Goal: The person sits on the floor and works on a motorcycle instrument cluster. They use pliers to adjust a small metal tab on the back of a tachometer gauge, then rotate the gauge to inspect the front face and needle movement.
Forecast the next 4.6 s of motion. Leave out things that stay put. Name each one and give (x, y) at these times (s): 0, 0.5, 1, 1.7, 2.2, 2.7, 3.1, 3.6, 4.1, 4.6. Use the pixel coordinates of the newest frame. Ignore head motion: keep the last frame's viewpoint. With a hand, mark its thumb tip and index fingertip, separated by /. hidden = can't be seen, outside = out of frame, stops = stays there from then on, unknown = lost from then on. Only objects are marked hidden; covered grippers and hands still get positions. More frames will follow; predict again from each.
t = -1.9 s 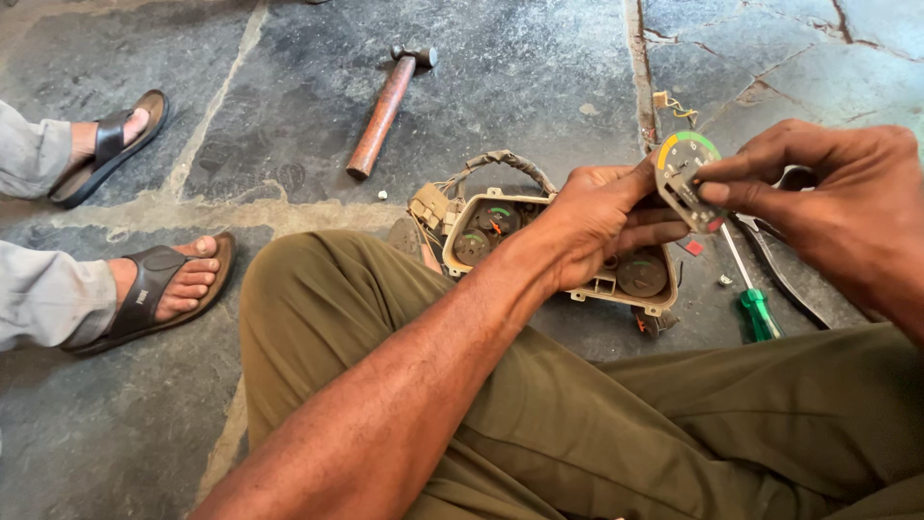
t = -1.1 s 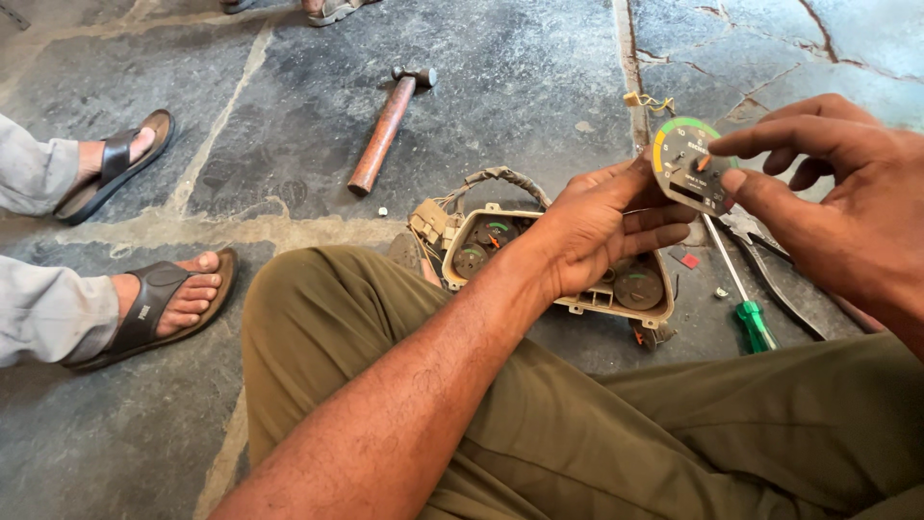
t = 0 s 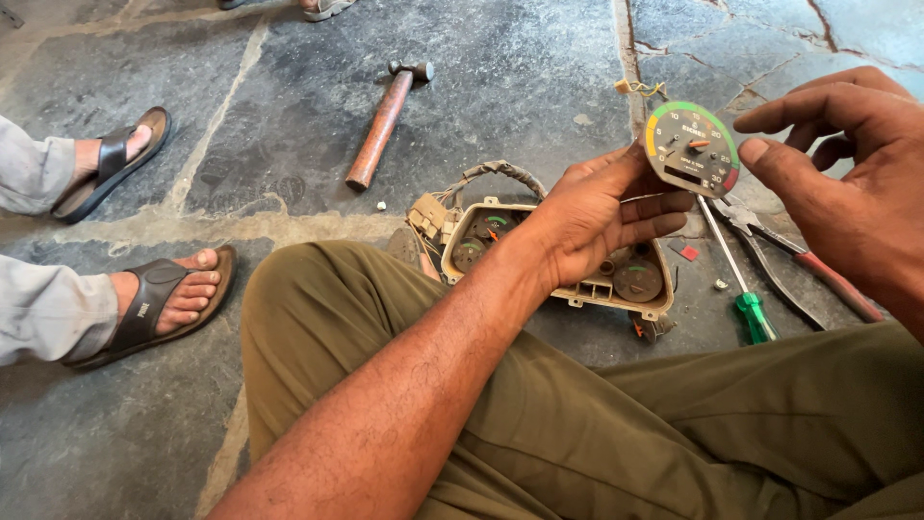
round tachometer gauge: (692, 149) (693, 149) (698, 156) (700, 166) (703, 167) (697, 169) (696, 170) (696, 169) (692, 163) (687, 160)
small orange gauge needle: (697, 144) (704, 148) (708, 156) hidden hidden hidden hidden hidden hidden (781, 111)
left hand: (653, 145)/(683, 155) (652, 141)/(681, 156) (660, 146)/(686, 150) (660, 149)/(695, 159) (665, 153)/(694, 171) (666, 155)/(694, 171) (666, 157)/(691, 171) (661, 154)/(688, 172) (654, 150)/(682, 163) (650, 146)/(679, 156)
right hand: (751, 148)/(752, 128) (710, 157)/(735, 124) (717, 168)/(727, 144) (711, 176)/(732, 154) (713, 174)/(735, 154) (709, 179)/(731, 159) (708, 180)/(727, 160) (712, 180)/(731, 163) (734, 149)/(761, 129) (797, 120)/(805, 107)

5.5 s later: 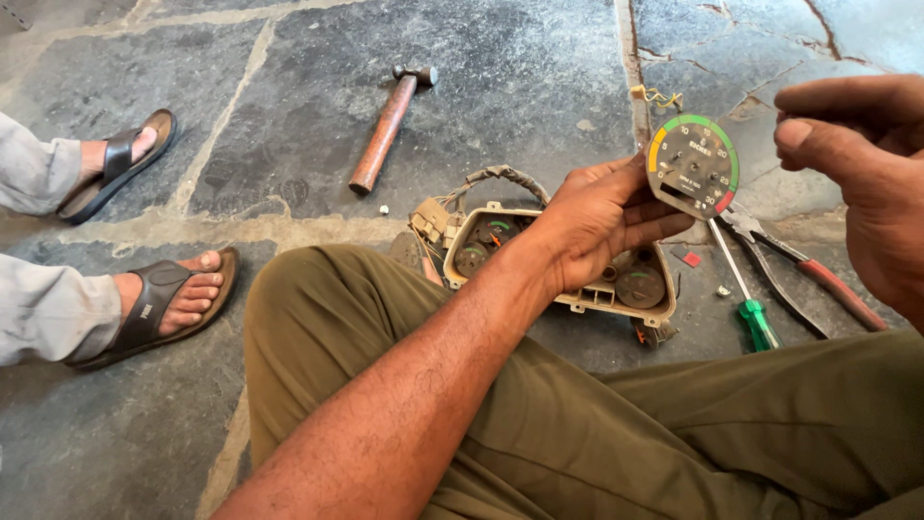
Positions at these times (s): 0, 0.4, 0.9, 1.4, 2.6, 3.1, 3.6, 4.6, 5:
round tachometer gauge: (693, 166) (698, 163) (705, 161) (701, 162) (706, 166) (709, 168) (712, 166) (707, 175) (706, 184)
small orange gauge needle: (781, 117) (759, 135) hidden hidden (724, 160) (726, 163) (726, 160) (718, 169) (714, 181)
left hand: (654, 151)/(680, 171) (658, 148)/(688, 160) (667, 147)/(701, 162) (668, 148)/(700, 161) (672, 148)/(704, 165) (673, 146)/(702, 171) (681, 146)/(700, 176) (671, 155)/(696, 178) (672, 161)/(696, 184)
right hand: (786, 138)/(805, 101) (767, 143)/(764, 113) (732, 171)/(724, 141) (725, 164)/(714, 140) (737, 175)/(738, 153) (732, 176)/(740, 151) (739, 174)/(734, 153) (733, 176)/(725, 161) (732, 191)/(721, 177)

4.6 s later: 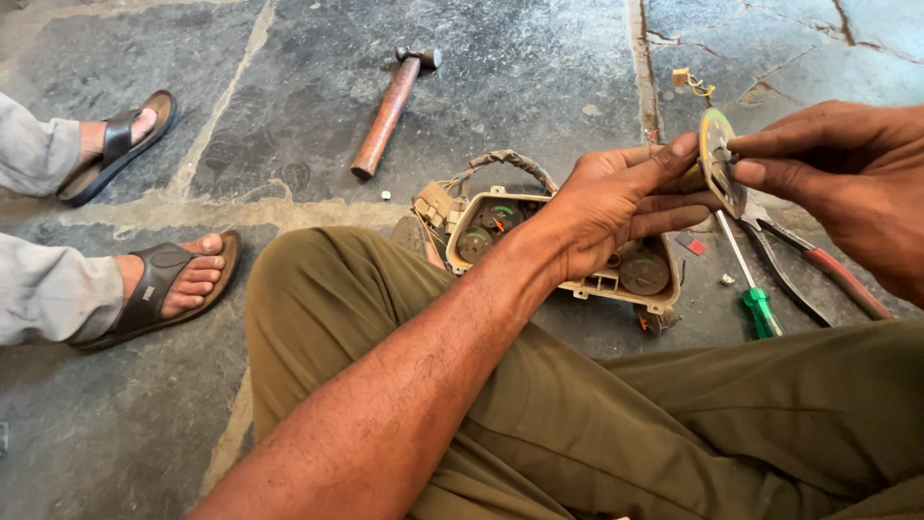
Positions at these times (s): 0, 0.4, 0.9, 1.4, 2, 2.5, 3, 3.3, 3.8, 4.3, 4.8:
round tachometer gauge: (719, 163) (717, 172) (713, 184) (707, 171) (677, 112) (684, 116) (685, 114) (703, 133) (711, 146) (721, 152) (716, 166)
small orange gauge needle: (731, 156) (726, 169) hidden hidden (683, 106) (692, 117) (710, 128) (710, 128) (734, 144) (737, 152) (730, 167)
left hand: (682, 142)/(706, 165) (682, 147)/(706, 172) (685, 154)/(705, 181) (672, 151)/(700, 172) (631, 120)/(668, 120) (633, 119)/(678, 121) (638, 120)/(676, 125) (651, 126)/(689, 124) (677, 125)/(696, 147) (688, 132)/(703, 158) (698, 140)/(693, 167)
right hand: (746, 164)/(738, 148) (744, 179)/(734, 164) (739, 194)/(730, 175) (737, 177)/(730, 167) (749, 153)/(802, 62) (695, 194)/(719, 106) (723, 159)/(795, 62) (736, 147)/(754, 119) (754, 148)/(759, 129) (748, 157)/(747, 137) (742, 170)/(739, 156)

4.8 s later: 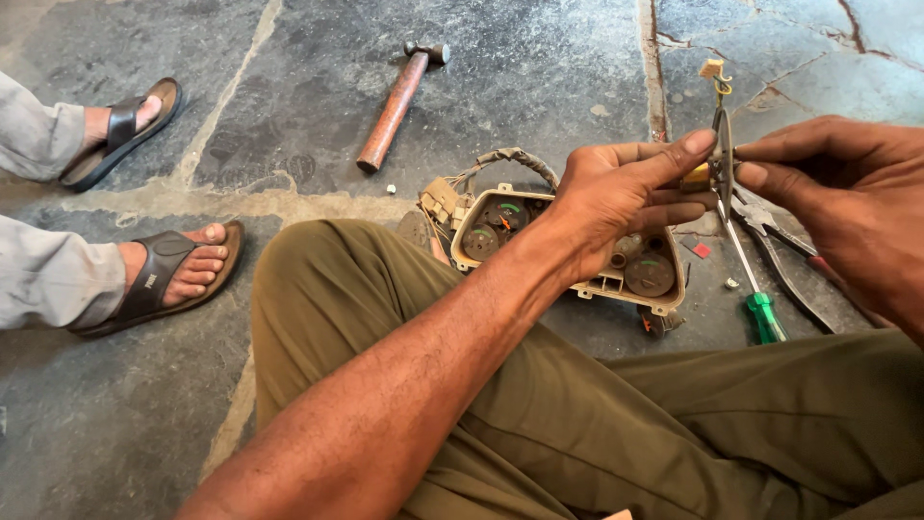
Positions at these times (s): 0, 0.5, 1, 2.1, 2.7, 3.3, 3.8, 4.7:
round tachometer gauge: (720, 165) (719, 167) (720, 162) (717, 158) (719, 145) (737, 146) (740, 163) (734, 162)
small orange gauge needle: (736, 165) (733, 166) (735, 159) (732, 153) (732, 137) (754, 144) (755, 161) (748, 161)
left hand: (704, 139)/(698, 166) (697, 143)/(704, 167) (688, 138)/(703, 163) (668, 141)/(699, 158) (675, 124)/(703, 148) (706, 141)/(721, 139) (715, 162)/(729, 160) (711, 164)/(724, 165)
right hand: (747, 169)/(744, 155) (748, 172)/(743, 160) (747, 165)/(741, 151) (743, 161)/(750, 139) (797, 126)/(805, 101) (773, 147)/(769, 136) (768, 166)/(766, 155) (758, 169)/(763, 159)

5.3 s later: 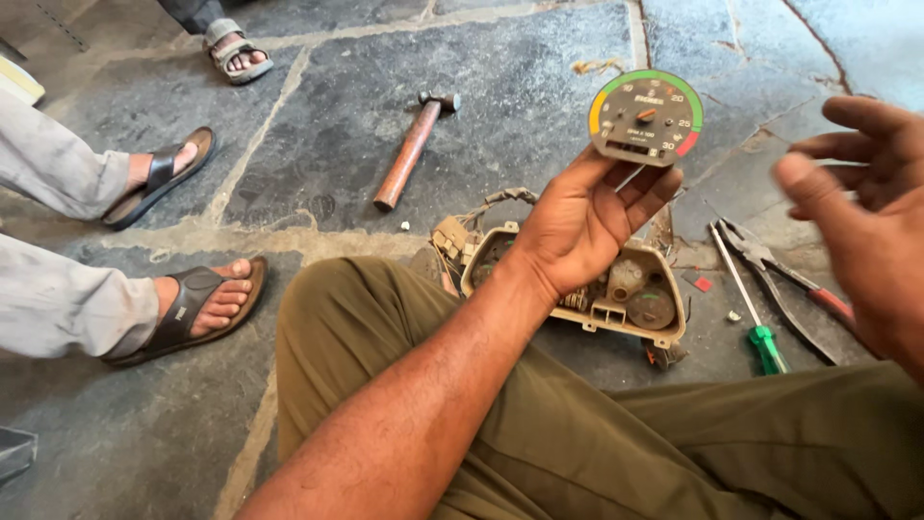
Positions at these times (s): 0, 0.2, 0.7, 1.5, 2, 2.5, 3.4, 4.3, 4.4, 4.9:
round tachometer gauge: (645, 118) (664, 131) (718, 150) (726, 146) (625, 122) (620, 115) (592, 65) (604, 54) (605, 55) (618, 63)
small orange gauge needle: (647, 114) (647, 114) (723, 148) (627, 120) stops
left hand: (613, 140)/(643, 125) (629, 155)/(660, 136) (669, 177)/(699, 154) (671, 177)/(692, 138) (590, 131)/(635, 142) (577, 109)/(625, 120) (578, 89)/(613, 74) (579, 87)/(622, 67) (580, 88)/(619, 70) (586, 96)/(622, 82)
right hand: (787, 165)/(848, 108) (688, 229)/(770, 115) (704, 215)/(739, 132) (713, 204)/(790, 109) (781, 336)/(823, 329) (754, 359)/(805, 347) (766, 370)/(798, 347) stops

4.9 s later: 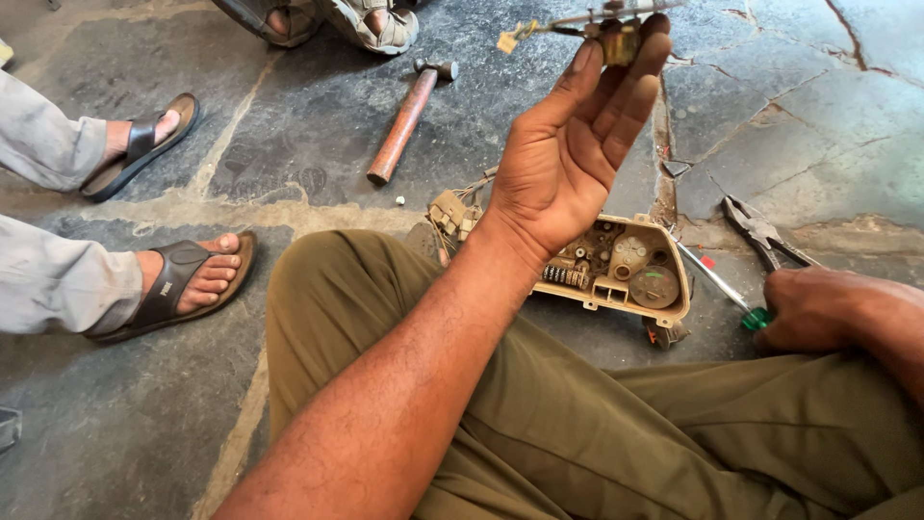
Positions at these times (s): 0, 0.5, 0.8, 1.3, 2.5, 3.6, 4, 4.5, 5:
round tachometer gauge: (618, 23) (628, 104) (701, 173) (729, 165) (718, 175) (638, 110) (684, 129) (699, 132) (698, 137)
small orange gauge needle: (626, 85) (626, 85) (626, 85) (626, 85) (626, 85) (626, 85) (662, 105) (707, 130) (709, 134)
green-handled screwdriver: (742, 303) (720, 296) stops
left hand: (583, 60)/(621, 45) (583, 115)/(633, 113) (658, 147)/(706, 185) (704, 131)/(728, 179) (699, 149)/(725, 171) (609, 125)/(648, 121) (640, 128)/(683, 128) (652, 132)/(687, 115) (658, 146)/(689, 111)
right hand: (762, 342)/(792, 328) (754, 290)/(765, 273) (782, 127)/(764, 130) (763, 153)/(711, 158) (740, 171)/(703, 181) (784, 125)/(727, 147) (753, 148)/(774, 87) (716, 175)/(723, 124) (719, 169)/(732, 136)

